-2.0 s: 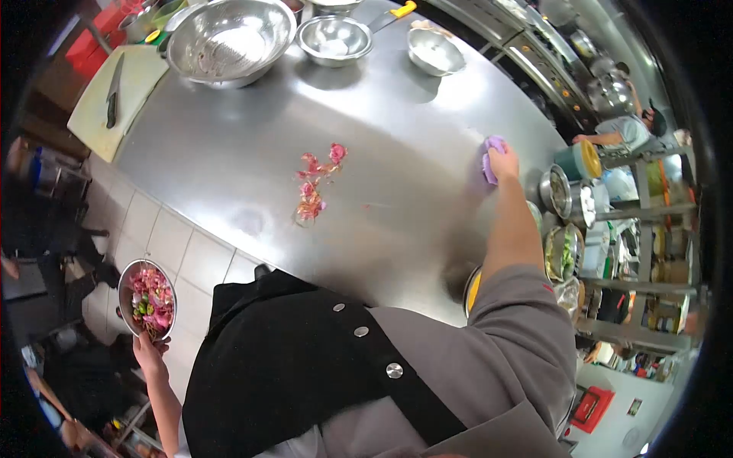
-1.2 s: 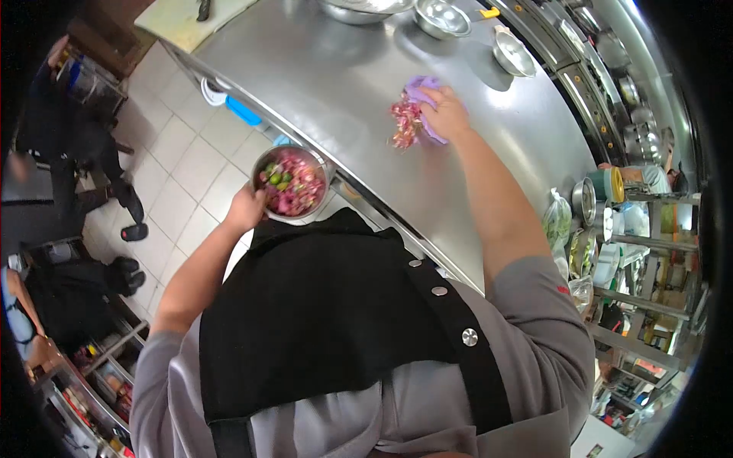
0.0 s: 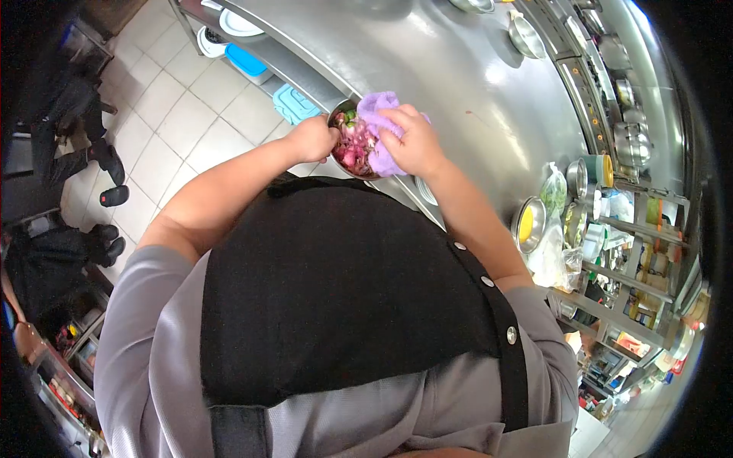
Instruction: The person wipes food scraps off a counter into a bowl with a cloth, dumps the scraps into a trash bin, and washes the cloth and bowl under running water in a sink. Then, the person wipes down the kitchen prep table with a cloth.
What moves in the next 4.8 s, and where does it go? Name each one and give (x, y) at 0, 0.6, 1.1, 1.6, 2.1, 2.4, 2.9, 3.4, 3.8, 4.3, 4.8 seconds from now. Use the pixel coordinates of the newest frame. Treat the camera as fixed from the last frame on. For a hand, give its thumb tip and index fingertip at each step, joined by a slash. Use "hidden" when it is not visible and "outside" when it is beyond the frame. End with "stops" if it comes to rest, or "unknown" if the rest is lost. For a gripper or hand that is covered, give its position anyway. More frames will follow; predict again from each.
small steel bowl: (355, 141) (367, 143) (364, 143) (355, 141) (353, 139) (347, 137) (341, 134) (333, 130) (317, 126) (290, 126) (292, 122)
purple cloth: (379, 126) (415, 121) (511, 125) (465, 120) (435, 115) (527, 140) (520, 138) (369, 97) (492, 159) (316, 69) (463, 243)
left hand: (335, 129)/(327, 134) (339, 128)/(331, 129) (330, 132)/(324, 130) (324, 131)/(320, 132) (321, 127)/(319, 125) (313, 131)/(314, 127) (307, 128)/(309, 129) (300, 122)/(300, 124) (282, 121)/(285, 119) (260, 123)/(260, 122) (262, 120)/(264, 123)
right hand: (385, 131)/(382, 114) (411, 118)/(419, 102) (528, 109)/(520, 105) (470, 113)/(480, 106) (444, 104)/(438, 97) (540, 131)/(531, 126) (523, 137)/(529, 135) (376, 107)/(377, 98) (499, 146)/(503, 145) (334, 97)/(325, 86) (461, 249)/(463, 240)

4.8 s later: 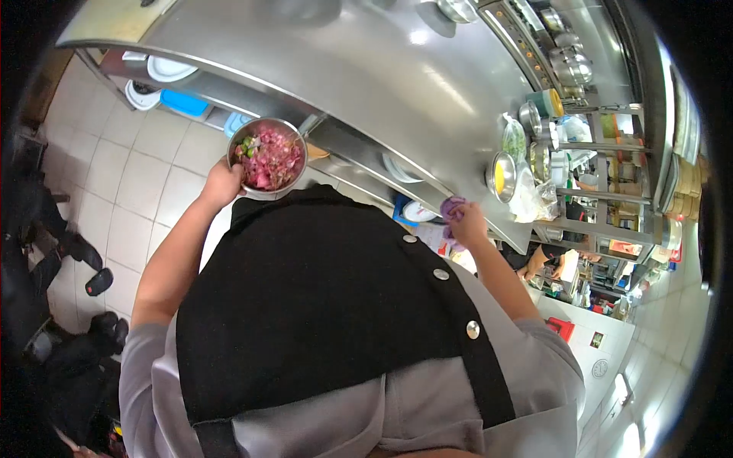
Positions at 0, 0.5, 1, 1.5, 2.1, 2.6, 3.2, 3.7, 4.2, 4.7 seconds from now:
small steel bowl: (267, 156) (259, 138) (232, 151) (235, 131) (222, 109) (159, 135) (131, 102) (149, 103) (140, 106) (123, 126)
purple cloth: (452, 213) (462, 103) (466, 57) (364, 22) (322, 29) (346, 31) (139, 87) (450, 133) (295, 144) (212, 103)
left hand: (239, 164)/(239, 165) (231, 148)/(232, 149) (216, 169)/(215, 167) (218, 147)/(219, 153) (196, 125)/(193, 130) (137, 157)/(139, 160) (116, 118)/(120, 124) (124, 113)/(130, 118) (116, 119)/(121, 119) (101, 143)/(106, 143)
right hand: (452, 219)/(451, 210) (469, 99)/(472, 96) (470, 54)/(471, 49) (371, 21)/(362, 13) (326, 37)/(320, 25) (336, 30)/(345, 18) (156, 82)/(141, 79) (447, 128)/(456, 125) (304, 139)/(300, 135) (217, 87)/(218, 98)

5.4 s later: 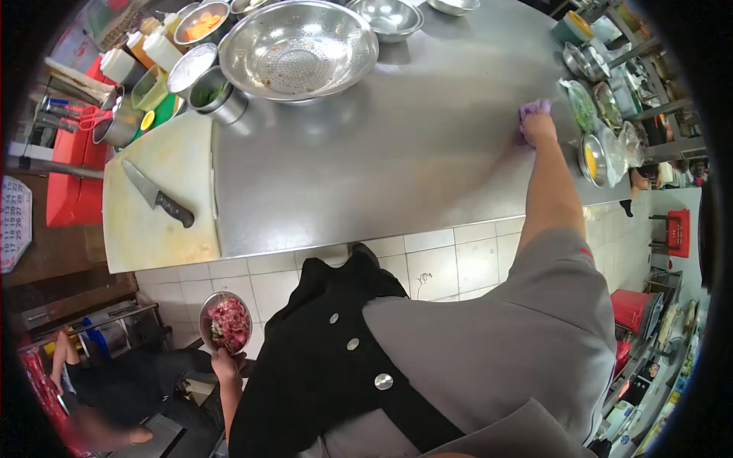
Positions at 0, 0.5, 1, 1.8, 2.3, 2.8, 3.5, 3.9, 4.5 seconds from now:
small steel bowl: (226, 323) (219, 308) (223, 314) (231, 310) (229, 313) (196, 296) (139, 286) (111, 239) (92, 217)
purple cloth: (530, 114) (343, 130) (249, 258) (420, 233) (321, 243) (222, 252) (92, 137) (92, 112) (101, 86)
left hand: (220, 347)/(222, 340) (215, 334)/(218, 327) (222, 337)/(227, 332) (229, 331)/(234, 327) (224, 335)/(230, 336) (197, 318)/(200, 314) (138, 305)/(141, 301) (107, 254)/(110, 253) (88, 228)/(91, 228)
right hand: (524, 117)/(526, 111) (359, 150)/(352, 140) (262, 266)/(248, 263) (423, 235)/(423, 216) (367, 171)/(372, 166) (231, 255)/(220, 255) (93, 140)/(91, 132) (91, 113)/(94, 107) (101, 88)/(102, 80)

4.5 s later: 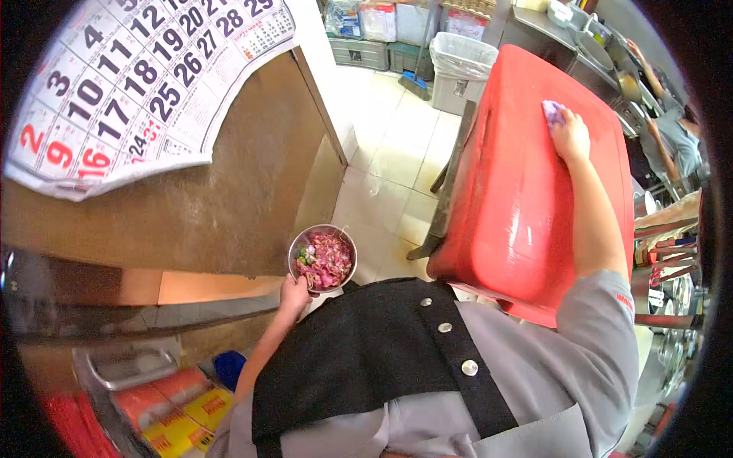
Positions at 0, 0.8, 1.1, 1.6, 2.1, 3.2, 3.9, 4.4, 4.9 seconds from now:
small steel bowl: (322, 259) (353, 132) (385, 92) (431, 52) (462, 36) (527, 50) (525, 39) (536, 37) (543, 25)
purple cloth: (553, 113) (564, 90) (571, 87) (586, 95) (597, 109) (575, 56) (540, 19) stops
left hand: (302, 275)/(306, 275) (332, 129)/(333, 132) (365, 87)/(368, 92) (415, 45)/(417, 49) (449, 31)/(451, 34) (516, 42)/(518, 45) (516, 33)/(515, 36) (525, 31)/(527, 32) (532, 23)/(537, 18)
right hand: (559, 122)/(561, 109) (566, 87)/(571, 81) (572, 82)/(576, 77) (581, 86)/(588, 85) (594, 102)/(603, 106) (576, 49)/(578, 50) (540, 21)/(539, 19) (528, 37)/(529, 31) (532, 32)/(531, 28)

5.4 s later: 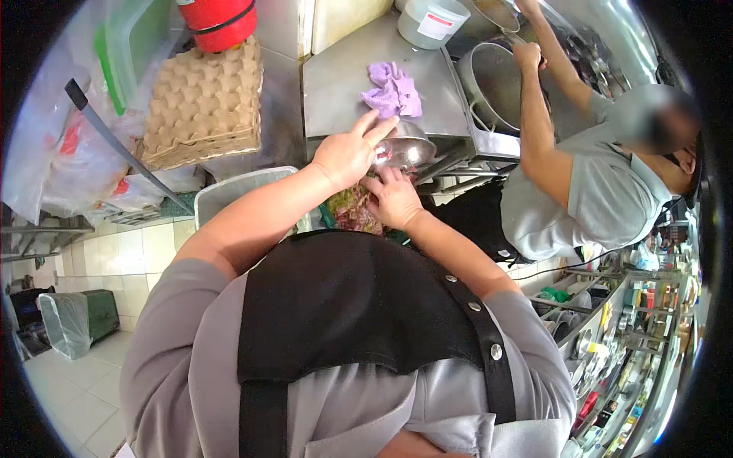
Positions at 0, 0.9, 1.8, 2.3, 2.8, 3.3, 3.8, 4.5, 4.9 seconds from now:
small steel bowl: (399, 148) (381, 134) (381, 130) (366, 156) (423, 213) (444, 278) (448, 302) (458, 399) (448, 396)
left hand: (373, 152)/(392, 119) (344, 133)/(357, 97) (337, 135)/(346, 97) (322, 157)/(329, 123) (398, 195)/(409, 170) (386, 118)/(387, 89) (384, 121)/(391, 95) (387, 124)/(390, 97) (387, 130)/(387, 100)
right hand: (373, 204)/(366, 179) (390, 136)/(390, 121) (407, 162)/(407, 145) (419, 238)/(420, 237) (435, 232)/(428, 228) (448, 299)/(445, 304) (460, 321)/(463, 317) (469, 416)/(476, 412) (462, 412)/(465, 405)

